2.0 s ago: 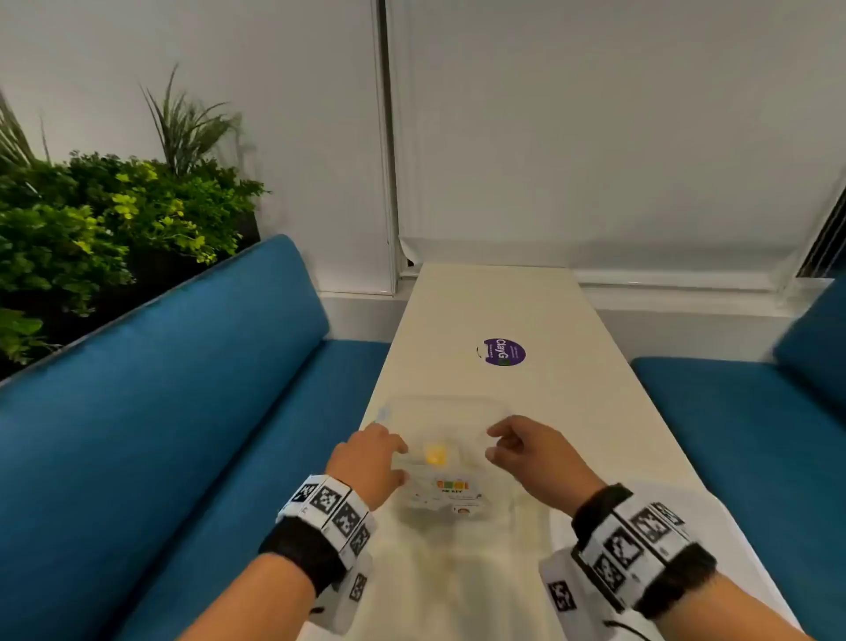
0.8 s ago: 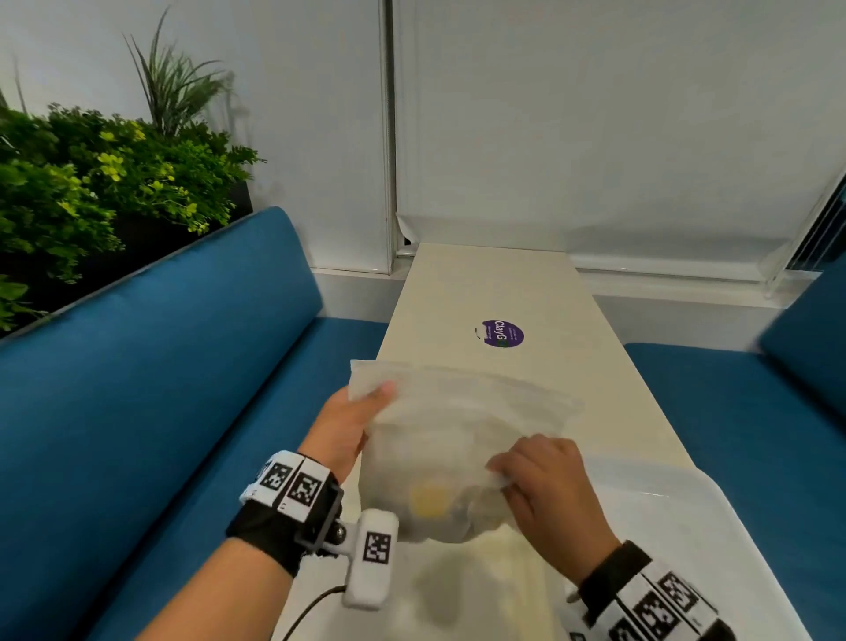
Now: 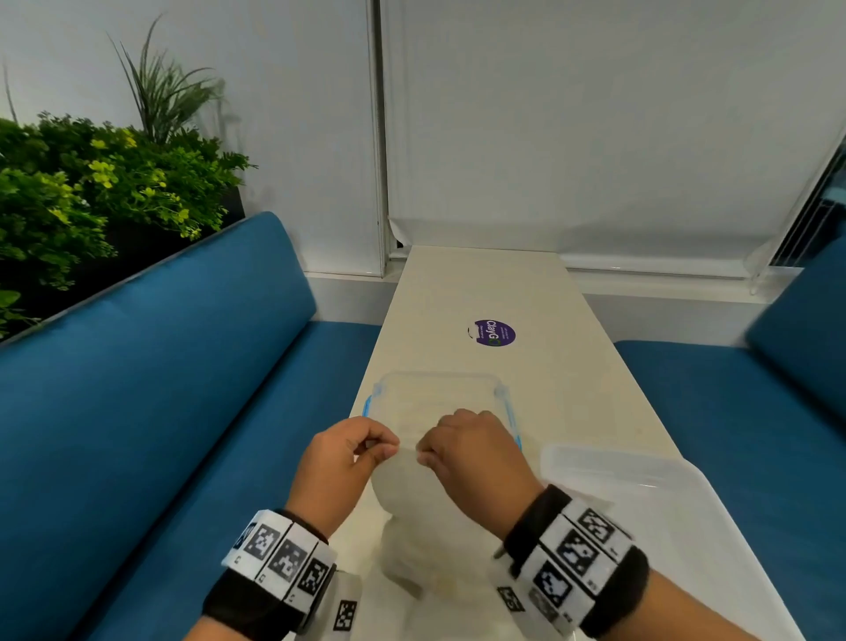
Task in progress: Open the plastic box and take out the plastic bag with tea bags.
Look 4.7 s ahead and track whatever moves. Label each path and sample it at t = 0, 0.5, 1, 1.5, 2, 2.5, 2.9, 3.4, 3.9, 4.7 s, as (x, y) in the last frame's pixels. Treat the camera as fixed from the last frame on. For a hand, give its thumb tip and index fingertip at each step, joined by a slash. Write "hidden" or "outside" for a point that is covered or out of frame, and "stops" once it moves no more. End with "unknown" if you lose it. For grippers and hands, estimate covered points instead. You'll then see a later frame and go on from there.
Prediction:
translucent plastic bag of tea bags: (430, 529) (434, 521) (448, 530) (423, 538) (428, 574) (417, 524) (439, 537) (438, 532) (409, 520) (422, 531)
left hand: (391, 447)/(398, 449) (339, 447)/(345, 451) (372, 449)/(370, 463) (351, 427)/(335, 449) (352, 540)/(342, 563) (371, 484)/(401, 470) (363, 516)/(389, 525) (423, 554)/(390, 482) (369, 487)/(397, 495) (374, 480)/(403, 490)
right hand: (419, 471)/(423, 472) (533, 443)/(532, 457) (544, 467)/(518, 457) (495, 590)/(504, 603) (487, 494)/(477, 509) (466, 500)/(466, 509) (479, 478)/(445, 477) (471, 459)/(432, 477) (448, 540)/(444, 507) (449, 536)/(471, 517)

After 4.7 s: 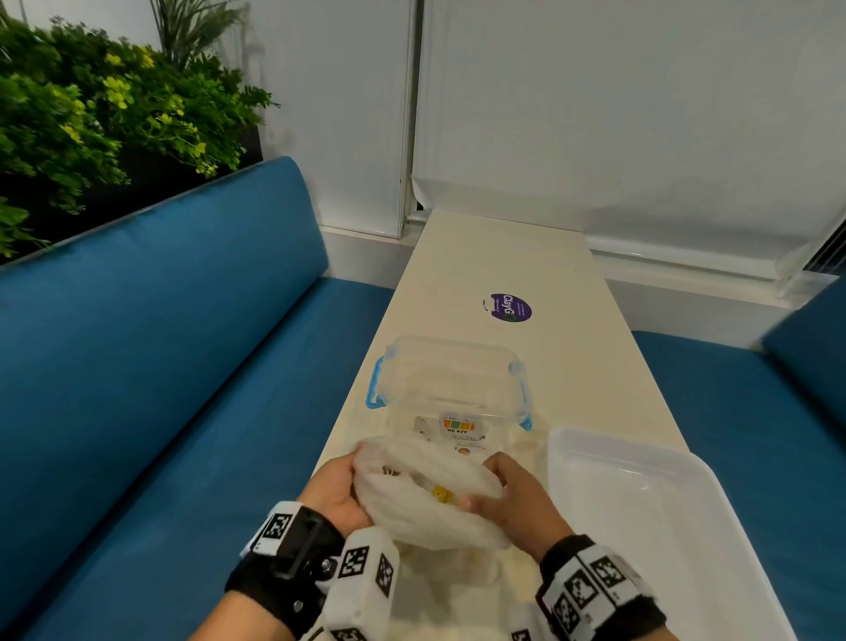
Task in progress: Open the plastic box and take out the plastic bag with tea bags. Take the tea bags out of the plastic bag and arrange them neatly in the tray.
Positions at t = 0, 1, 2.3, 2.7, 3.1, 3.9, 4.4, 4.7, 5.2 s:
translucent plastic bag of tea bags: (426, 496) (423, 544) (420, 539) (436, 534) (432, 532) (425, 527) stops
bunch of tea bags: hidden hidden hidden (467, 485) (561, 461) (644, 526) (608, 532) (607, 530) (585, 474)
left hand: (382, 441)/(411, 454) (400, 493)/(415, 476) (381, 523)/(413, 455) (396, 488)/(407, 444) (514, 408)/(572, 422) (653, 495)/(677, 497) (615, 508)/(618, 501) (624, 523)/(617, 506) (611, 483)/(589, 458)
right hand: (453, 504)/(477, 488) (447, 513)/(423, 502) (444, 521)/(443, 505) (479, 489)/(486, 473) (569, 468)/(571, 441) (623, 558)/(608, 437) (627, 526)/(643, 536) (636, 531)/(645, 533) (609, 486)/(643, 512)

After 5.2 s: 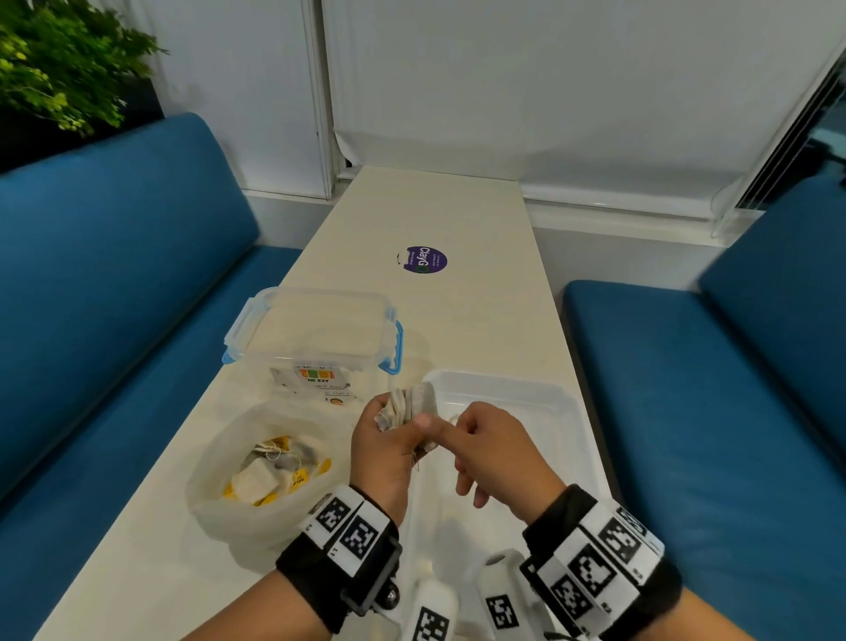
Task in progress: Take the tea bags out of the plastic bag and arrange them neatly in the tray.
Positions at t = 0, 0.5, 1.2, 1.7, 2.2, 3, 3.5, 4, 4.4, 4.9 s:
bunch of tea bags: (406, 407) (375, 435) (406, 451) (413, 457) (412, 471) (402, 464) (401, 465) (422, 451) (403, 456) (410, 458)
tea bag with yellow tag: hidden (460, 399) (446, 402) (444, 399) stops
tea bag with yellow tag: hidden hidden hidden (429, 427) (433, 446) (458, 435) (464, 430) (447, 420) (467, 406) (443, 416)
left hand: (438, 415)/(422, 392) (403, 428)/(395, 406) (429, 445)/(429, 435) (418, 419)/(432, 429) (421, 432)/(442, 434) (415, 440)/(410, 435) (418, 446)/(416, 432) (448, 435)/(444, 425) (420, 433)/(418, 423) (423, 441)/(423, 432)
right hand: (414, 415)/(458, 439) (469, 400)/(472, 399) (454, 402)/(453, 403) (433, 394)/(439, 392) (446, 461)/(449, 445) (459, 416)/(464, 420) (462, 422)/(462, 416) (444, 416)/(447, 412) (479, 399)/(481, 408) (452, 414)/(457, 422)

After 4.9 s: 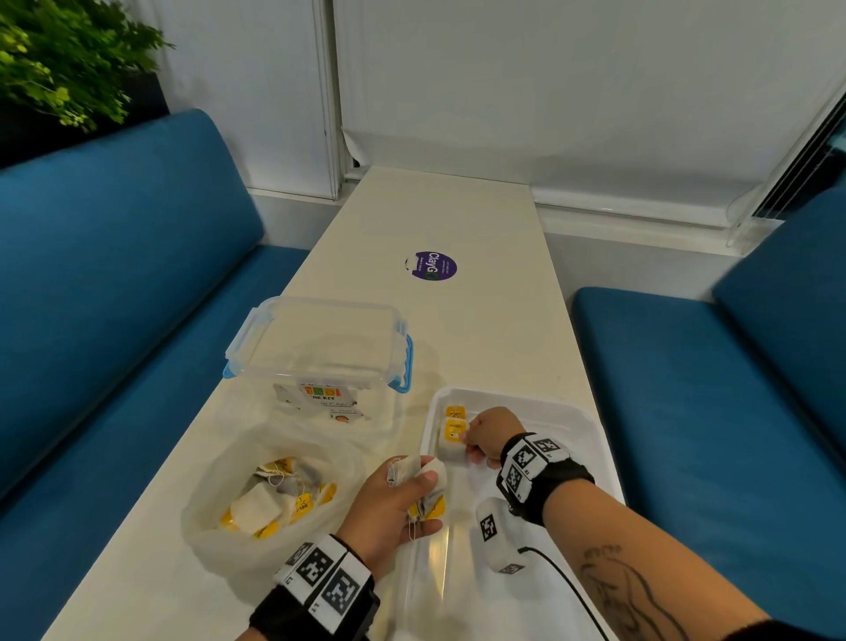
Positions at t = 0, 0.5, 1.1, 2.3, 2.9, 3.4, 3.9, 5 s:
bunch of tea bags: (420, 488) (420, 490) (446, 481) (414, 473) (416, 458) (405, 459) (398, 465) (404, 470)
tea bag with yellow tag: hidden hidden hidden (489, 436) (450, 452) (466, 456) (442, 483) (466, 452)
left hand: (435, 470)/(436, 459) (431, 465)/(436, 459) (453, 443)/(467, 450) (440, 452)/(442, 446) (443, 438)/(442, 437) (432, 443)/(433, 442) (423, 453)/(425, 450) (430, 463)/(433, 461)
right hand: (463, 435)/(469, 444) (462, 435)/(477, 435) (453, 472)/(473, 469) (491, 420)/(489, 429) (486, 493)/(473, 470) (493, 416)/(497, 430) (453, 505)/(460, 472) (472, 435)/(473, 445)

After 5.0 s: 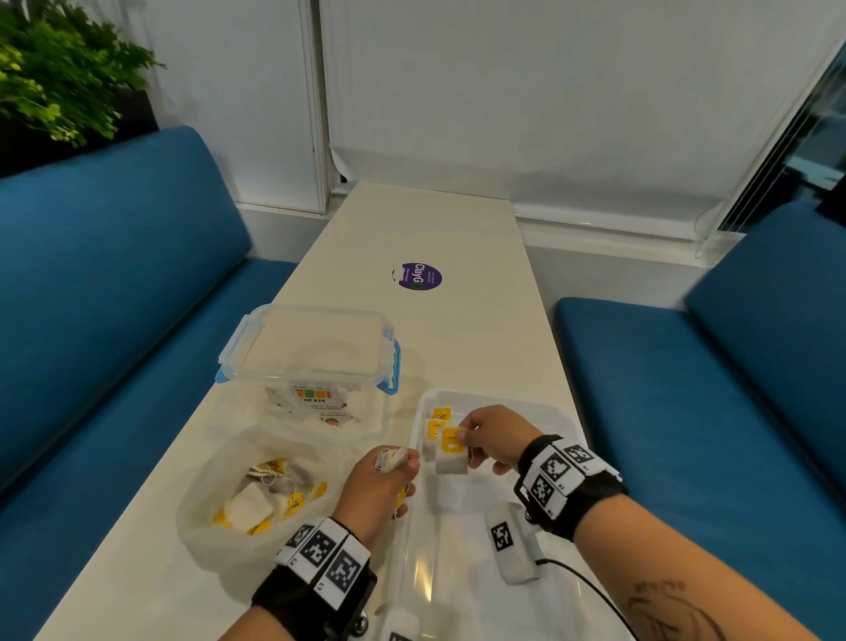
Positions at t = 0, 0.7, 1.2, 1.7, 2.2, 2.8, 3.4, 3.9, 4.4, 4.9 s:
bunch of tea bags: (393, 465) (396, 475) (420, 473) (405, 452) (415, 454) (415, 434) (406, 456) (388, 466) (396, 448) (422, 482)
tea bag with yellow tag: (452, 449) (436, 447) hidden hidden hidden hidden (438, 439) stops
tea bag with yellow tag: hidden hidden hidden (455, 442) (443, 439) (459, 433) (456, 456) (436, 459) stops
tea bag with yellow tag: hidden hidden hidden hidden hidden hidden hidden (412, 469) (430, 449) (472, 461)
left hand: (417, 459)/(420, 456) (419, 467)/(419, 465) (401, 417)/(438, 442) (432, 443)/(430, 442) (454, 458)/(443, 447) (446, 427)/(441, 429) (402, 419)/(412, 433) (407, 452)/(411, 449) (431, 449)/(420, 438) (447, 446)/(443, 429)
right hand: (457, 433)/(458, 442) (438, 452)/(450, 435) (419, 453)/(438, 449) (463, 451)/(471, 443) (451, 426)/(456, 426) (458, 407)/(462, 412) (465, 451)/(466, 456) (441, 465)/(448, 459) (433, 433)/(452, 451) (482, 453)/(475, 443)

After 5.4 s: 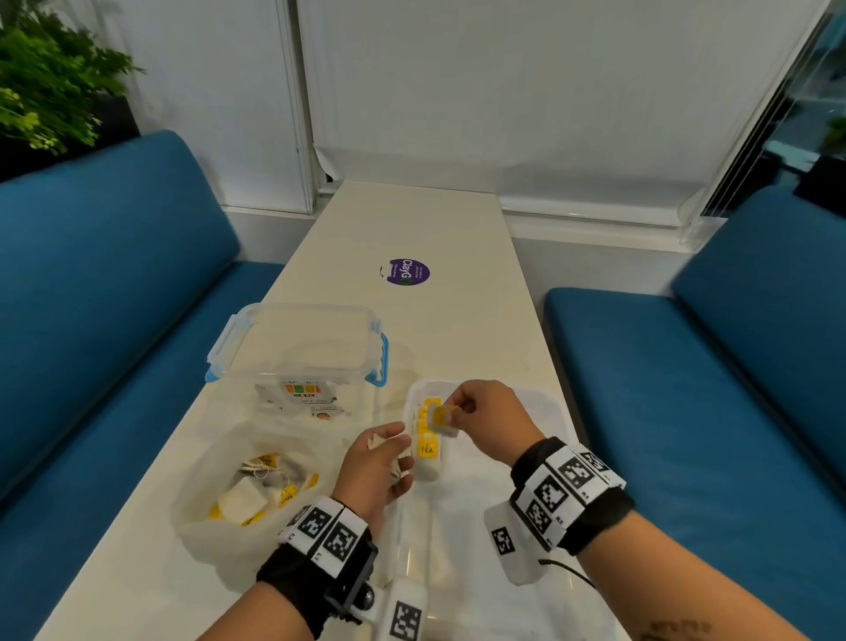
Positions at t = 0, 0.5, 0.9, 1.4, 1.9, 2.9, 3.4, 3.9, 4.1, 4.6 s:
bunch of tea bags: (387, 453) (377, 456) (379, 458) (385, 467) (420, 446) (423, 467) (407, 446) (389, 448) (388, 451) (411, 454)
tea bag with yellow tag: (443, 420) (421, 476) (423, 467) (422, 466) (422, 466) (422, 466) (422, 466) (422, 466) (422, 466) hidden
tea bag with yellow tag: hidden hidden hidden hidden hidden (433, 448) (457, 442) (424, 506) (423, 492) (421, 488)
left hand: (410, 436)/(408, 423) (393, 450)/(394, 427) (394, 459)/(397, 430) (399, 445)/(404, 430) (408, 420)/(446, 417) (416, 440)/(427, 445) (397, 432)/(406, 436) (394, 441)/(396, 424) (391, 444)/(394, 436) (412, 450)/(410, 440)
right hand: (444, 413)/(447, 416) (428, 467)/(426, 469) (433, 460)/(435, 456) (447, 429)/(452, 424) (412, 482)/(419, 441) (435, 438)/(447, 437) (460, 428)/(468, 431) (431, 483)/(431, 484) (426, 471)/(432, 482) (426, 450)/(421, 437)

